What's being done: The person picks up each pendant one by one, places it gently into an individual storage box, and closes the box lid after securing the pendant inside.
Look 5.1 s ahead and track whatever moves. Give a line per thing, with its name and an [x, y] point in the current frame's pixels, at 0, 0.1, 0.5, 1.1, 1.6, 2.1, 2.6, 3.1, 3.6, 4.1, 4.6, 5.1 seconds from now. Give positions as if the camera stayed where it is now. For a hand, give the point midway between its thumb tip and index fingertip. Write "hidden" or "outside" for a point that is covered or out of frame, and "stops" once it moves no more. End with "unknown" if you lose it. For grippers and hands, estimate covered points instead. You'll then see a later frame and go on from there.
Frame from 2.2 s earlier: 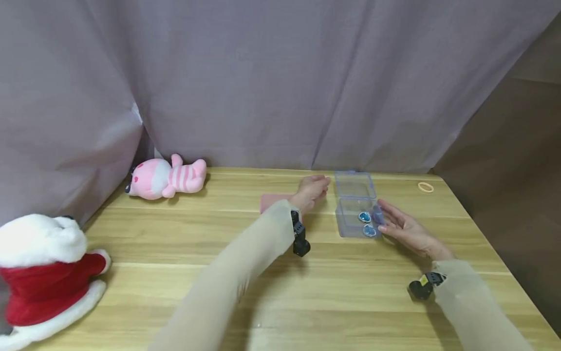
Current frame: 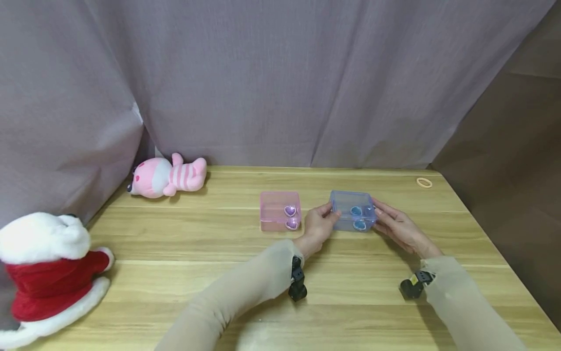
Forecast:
left hand: [346, 207] [346, 207] [345, 208] [344, 208] [344, 209] [344, 210] [344, 209] [345, 209] [343, 208] [261, 174] [254, 181] [252, 181]
right hand: [381, 205] [380, 205] [380, 205] [379, 206] [378, 206] [378, 206] [377, 206] [378, 207] [381, 204] [396, 189] [393, 183] unknown

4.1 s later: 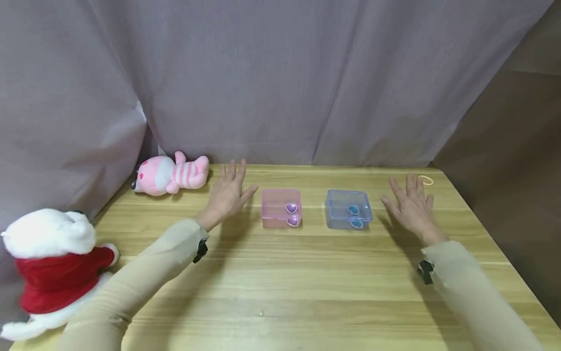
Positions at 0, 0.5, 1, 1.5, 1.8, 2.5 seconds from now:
left hand: [262, 172] [255, 179] [253, 179] [254, 180] [258, 210] [149, 209]

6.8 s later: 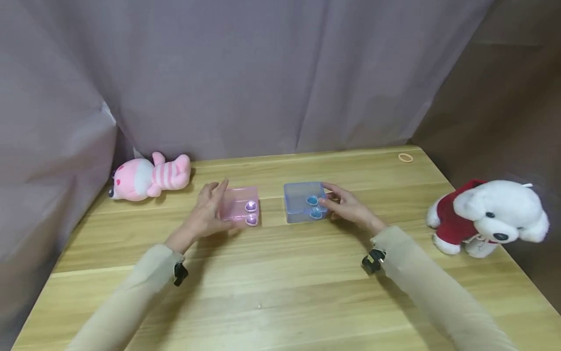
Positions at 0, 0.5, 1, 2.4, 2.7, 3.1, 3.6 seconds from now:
blue heart pendant: [316, 214] [316, 214] [316, 214] [316, 214] [329, 216] [328, 220] hidden
left hand: [247, 199] [302, 198] [301, 201] [321, 214] stops
right hand: [332, 190] [318, 198] [317, 195] [325, 199] stops

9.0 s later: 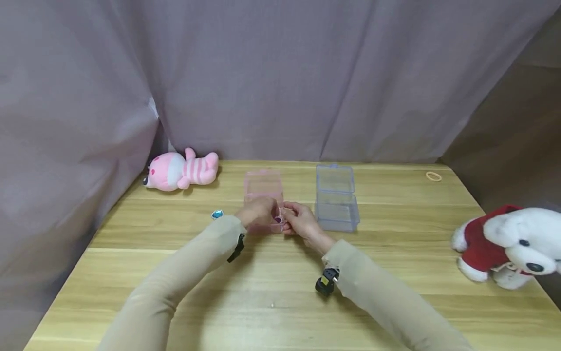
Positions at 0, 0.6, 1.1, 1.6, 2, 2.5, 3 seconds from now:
purple heart pendant: [278, 218] [277, 219] [262, 197] [187, 211] [190, 215] [188, 218] [176, 218]
purple heart pendant: [276, 227] [277, 228] [268, 205] [195, 215] [198, 220] [196, 223] [198, 224]
left hand: [286, 223] [287, 224] [277, 202] [207, 212] [209, 216] [207, 221] [194, 219]

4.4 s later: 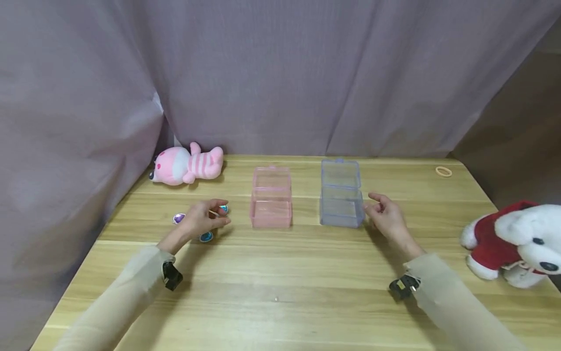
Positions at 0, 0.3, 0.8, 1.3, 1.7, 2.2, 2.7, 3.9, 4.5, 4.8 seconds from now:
translucent blue storage box: [342, 200] [342, 201] [348, 202] [352, 202] [352, 202] [352, 202] [354, 203] [356, 200] [350, 205] [349, 206]
left hand: [239, 211] [253, 208] [266, 203] [226, 215] [216, 233] [219, 231] [259, 201] [267, 196] [267, 203] [267, 203]
right hand: [375, 199] [374, 200] [380, 203] [382, 202] [383, 203] [383, 204] [386, 203] [387, 198] [383, 205] [380, 206]

